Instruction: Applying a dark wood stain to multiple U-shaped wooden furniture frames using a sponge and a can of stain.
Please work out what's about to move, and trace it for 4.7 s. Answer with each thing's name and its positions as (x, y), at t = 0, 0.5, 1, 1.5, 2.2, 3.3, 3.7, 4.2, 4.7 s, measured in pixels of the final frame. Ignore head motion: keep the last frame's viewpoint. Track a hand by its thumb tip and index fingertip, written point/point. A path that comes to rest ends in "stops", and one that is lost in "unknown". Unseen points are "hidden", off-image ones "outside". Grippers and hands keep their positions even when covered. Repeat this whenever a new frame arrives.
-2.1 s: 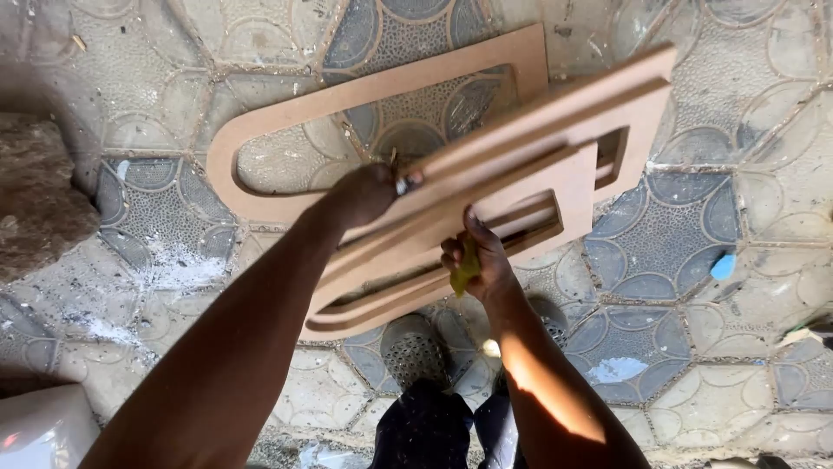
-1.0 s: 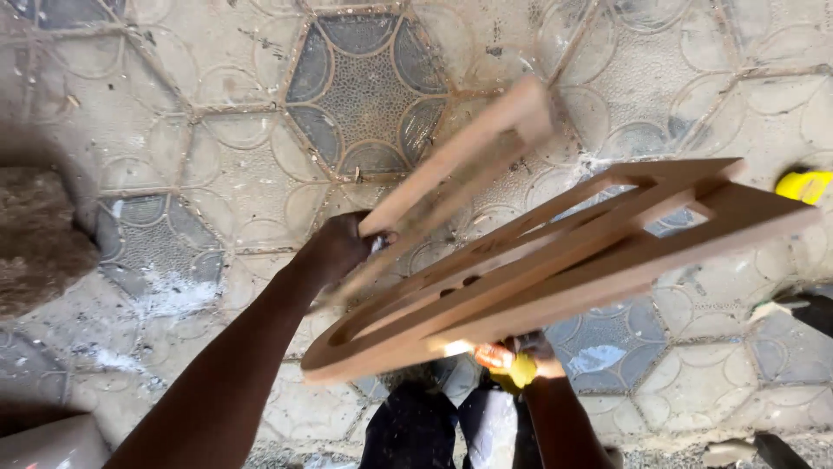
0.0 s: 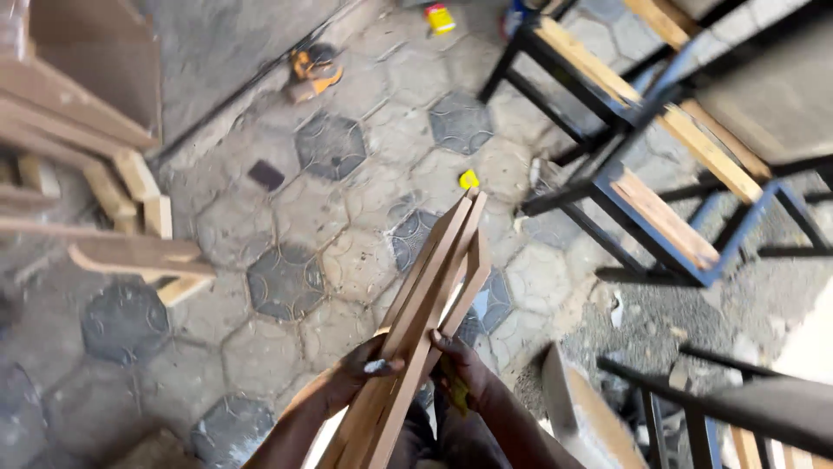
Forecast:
yellow sponge: (456, 390) (621, 414) outside outside outside outside outside outside outside
stack of unstained wooden frames: (419, 332) (601, 351) (827, 339) outside outside outside outside outside outside
unstained U-shaped wooden frame: (394, 319) (577, 321) (799, 303) outside outside outside outside outside outside
left hand: (404, 361)/(416, 338) (597, 383)/(603, 332) outside/(799, 327) outside outside outside outside outside outside
right hand: (430, 333)/(419, 347) (652, 342)/(587, 356) outside outside outside outside outside outside outside

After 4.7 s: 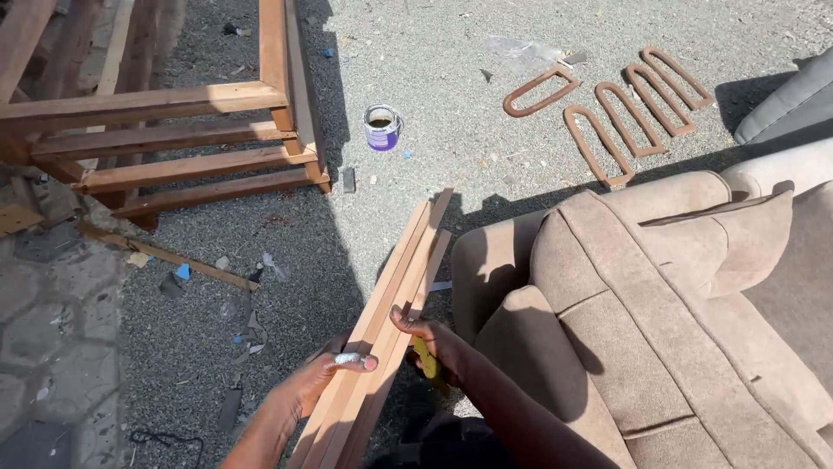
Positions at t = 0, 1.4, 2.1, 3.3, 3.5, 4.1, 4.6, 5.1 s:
yellow sponge: (426, 357) outside outside (435, 41) (437, 55) (424, 79) (428, 71) (449, 63)
stack of unstained wooden frames: (384, 332) (489, 29) (517, 32) (442, 88) (444, 92) (434, 116) (436, 123) (436, 123)
unstained U-shaped wooden frame: (362, 326) (493, 3) (536, 13) (458, 82) (460, 87) (446, 105) stops
left hand: (374, 361)/(374, 356) outside outside/(539, 6) (457, 30)/(465, 61) (458, 42)/(466, 70) (434, 80)/(445, 96) (434, 81)/(440, 91) (456, 76)/(453, 76)
right hand: (392, 316)/(390, 332) outside outside (448, 50)/(436, 68) (448, 65)/(446, 76) (435, 95)/(424, 102) (433, 85)/(431, 86) (456, 74)/(454, 77)

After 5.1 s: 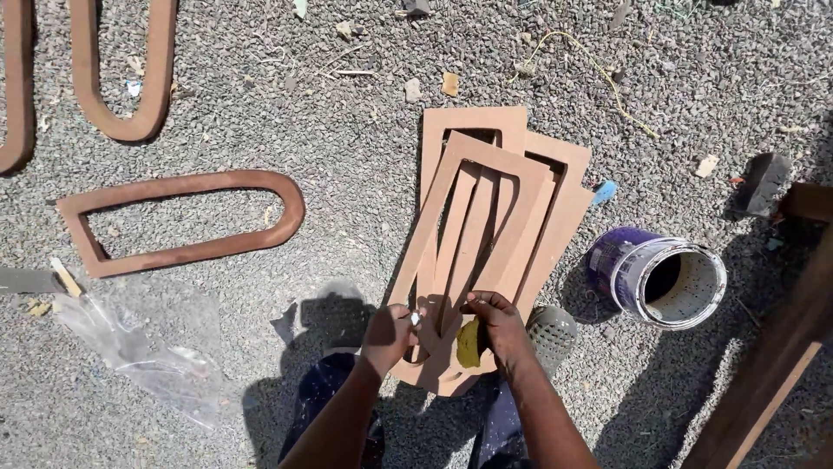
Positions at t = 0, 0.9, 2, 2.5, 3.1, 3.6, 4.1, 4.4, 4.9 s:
yellow sponge: (470, 343) (279, 288) (352, 276) (347, 286) (425, 335) (534, 356) (554, 378) (560, 381) (620, 394)
dark stained U-shaped wooden frame: (180, 221) (183, 220) (311, 64) (274, 49) stops
left hand: (417, 321)/(422, 326) (280, 175)/(276, 195) (244, 230)/(263, 198) (284, 199)/(271, 157) (382, 290)/(404, 299) (480, 331)/(483, 328) (497, 350)/(490, 337) (503, 346)/(495, 338) (549, 338)/(538, 339)
right hand: (467, 299)/(467, 299) (269, 252)/(275, 252) (359, 227)/(355, 230) (357, 239)/(352, 237) (449, 295)/(436, 289) (565, 346)/(552, 312) (582, 372)/(574, 333) (595, 370)/(582, 338) (655, 376)/(642, 345)

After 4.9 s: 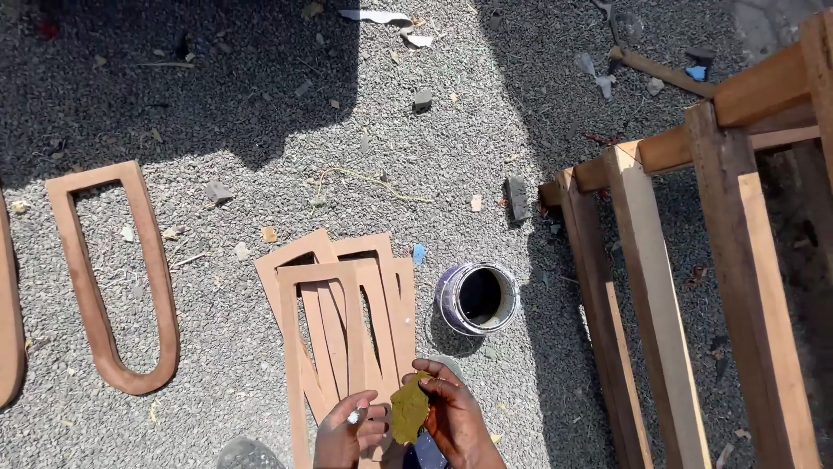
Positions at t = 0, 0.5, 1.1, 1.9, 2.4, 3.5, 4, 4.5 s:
yellow sponge: (410, 408) (455, 384) (541, 257) (449, 396) (414, 416) (401, 382) (424, 385) (464, 355)
unstained U-shaped wooden frame: (325, 367) (325, 367) (325, 367) (325, 367) (325, 367) (319, 351) (318, 368) (381, 377)
left hand: (366, 393)/(374, 396) (396, 371)/(402, 371) (439, 329)/(432, 315) (391, 369)/(396, 368) (361, 399)/(370, 396) (366, 377)/(349, 364) (366, 389)/(354, 392) (420, 372)/(399, 370)
right hand: (423, 382)/(415, 364) (459, 366)/(484, 317) (553, 234)/(617, 155) (450, 376)/(463, 326) (410, 395)/(409, 365) (391, 362)/(397, 356) (425, 354)/(427, 349) (463, 331)/(455, 332)

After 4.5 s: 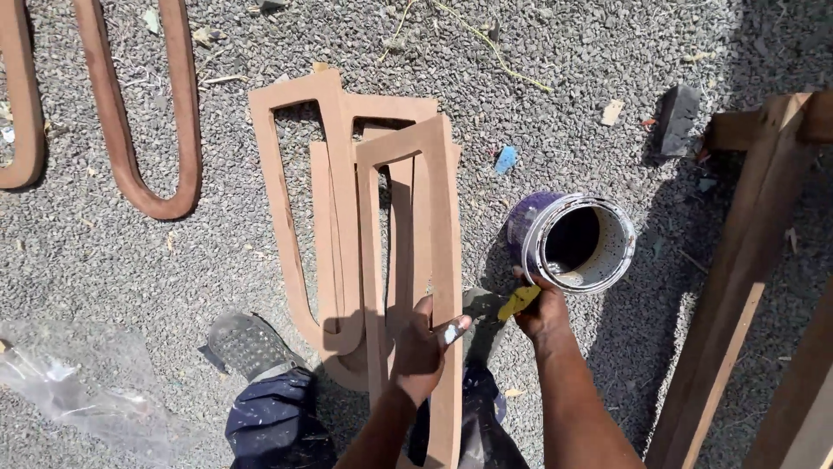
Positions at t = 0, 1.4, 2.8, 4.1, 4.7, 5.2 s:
yellow sponge: (518, 302) (523, 415) hidden hidden (533, 336) (532, 336)
unstained U-shaped wooden frame: (410, 300) (397, 444) (426, 394) (435, 390) (449, 370) (418, 390)
purple can of stain: (570, 241) (523, 327) (537, 313) stops
left hand: (464, 315)/(435, 297) outside/(412, 446) (428, 445)/(441, 447) (457, 447)/(452, 444) (450, 437)/(450, 435) (431, 445)/(433, 441)
right hand: (529, 275)/(516, 270) (528, 378)/(527, 379) (526, 313)/(528, 300) (530, 331)/(551, 307) (517, 329)/(525, 326) (517, 338)/(537, 327)

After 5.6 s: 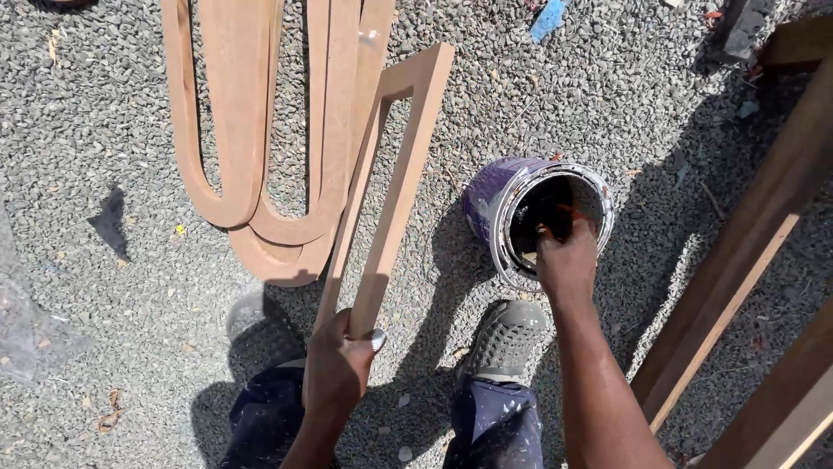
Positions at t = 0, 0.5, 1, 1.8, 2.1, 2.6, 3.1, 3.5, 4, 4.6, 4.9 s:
unstained U-shaped wooden frame: (377, 221) (415, 214) (469, 245) (501, 196) (552, 204) (500, 226) (443, 286) (403, 309) (401, 297) (400, 267) (395, 271)
purple can of stain: (539, 221) (539, 221) (539, 221) (539, 221) (575, 241) (570, 230) (572, 228) (553, 228) stops
left hand: (379, 336)/(371, 313) (402, 337)/(404, 340) (455, 340)/(470, 310) (551, 297)/(537, 280) (555, 310)/(554, 298) (489, 310)/(491, 272) (386, 308)/(441, 311) (377, 368)/(408, 376) (414, 340)/(424, 319) (388, 335)/(375, 310) (375, 318)/(396, 319)
right hand: (542, 226)/(559, 212) (525, 223)/(538, 193) (558, 199)/(544, 193) (555, 229)/(565, 217) (582, 249)/(580, 263) (573, 222)/(579, 218) (574, 229)/(575, 224) (573, 254)/(568, 243) (576, 244)/(577, 218) (572, 239)/(573, 236) (571, 224)/(579, 230)

